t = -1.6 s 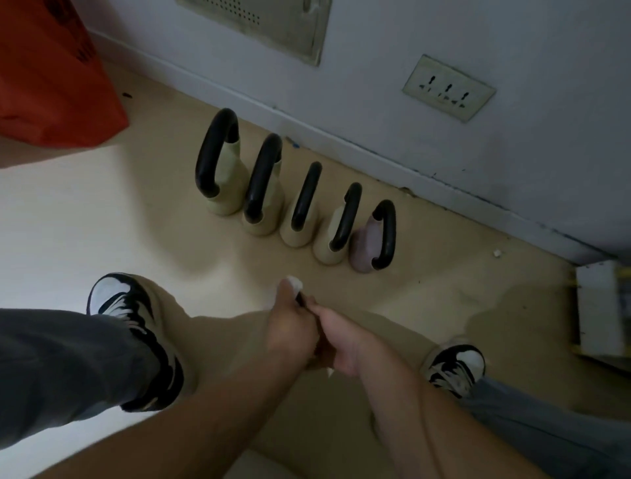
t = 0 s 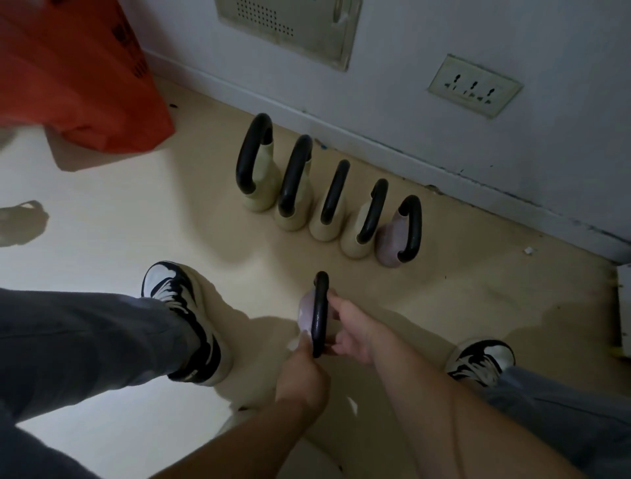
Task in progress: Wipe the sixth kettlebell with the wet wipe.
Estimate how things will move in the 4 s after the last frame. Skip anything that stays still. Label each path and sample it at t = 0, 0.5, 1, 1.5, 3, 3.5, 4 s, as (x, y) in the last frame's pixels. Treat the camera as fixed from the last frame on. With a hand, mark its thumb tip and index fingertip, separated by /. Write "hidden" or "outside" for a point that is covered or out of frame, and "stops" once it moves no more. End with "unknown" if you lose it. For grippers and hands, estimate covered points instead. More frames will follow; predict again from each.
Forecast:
small purple kettlebell with black handle: (317, 314) (321, 313) (321, 327) hidden (316, 310) stops
white wet wipe: (295, 343) (311, 321) (331, 271) (312, 275) (309, 269) (335, 306) hidden
left hand: (310, 360)/(309, 331) (309, 290)/(313, 297) (337, 298)/(332, 280) (334, 326)/(340, 296) (305, 272)/(310, 262) (318, 348)/(313, 337) (300, 394)/(295, 388)
right hand: (326, 289)/(313, 313) (325, 294)/(314, 311) (352, 292)/(333, 301) (352, 285)/(330, 298) (351, 306)/(332, 328) (358, 305)/(340, 322) (350, 317)/(339, 329)

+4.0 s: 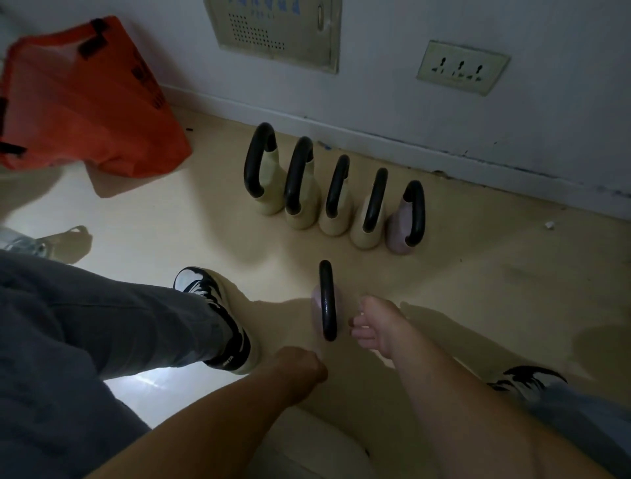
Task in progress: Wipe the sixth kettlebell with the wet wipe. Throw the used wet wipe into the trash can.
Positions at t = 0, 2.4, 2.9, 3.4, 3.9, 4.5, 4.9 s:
small purple kettlebell with black handle: (326, 301) (461, 226) (465, 221) (475, 213) (487, 201) (542, 203) hidden
white wet wipe: hidden (467, 223) (468, 223) (479, 211) (464, 181) outside outside
left hand: (318, 377)/(313, 372) (462, 207)/(469, 216) (462, 216)/(471, 216) (473, 206)/(472, 183) (466, 183)/(464, 185) outside outside
right hand: (360, 301)/(351, 314) (480, 210)/(453, 222) (482, 208)/(451, 213) (500, 187)/(464, 202) (501, 186)/(497, 191) outside outside

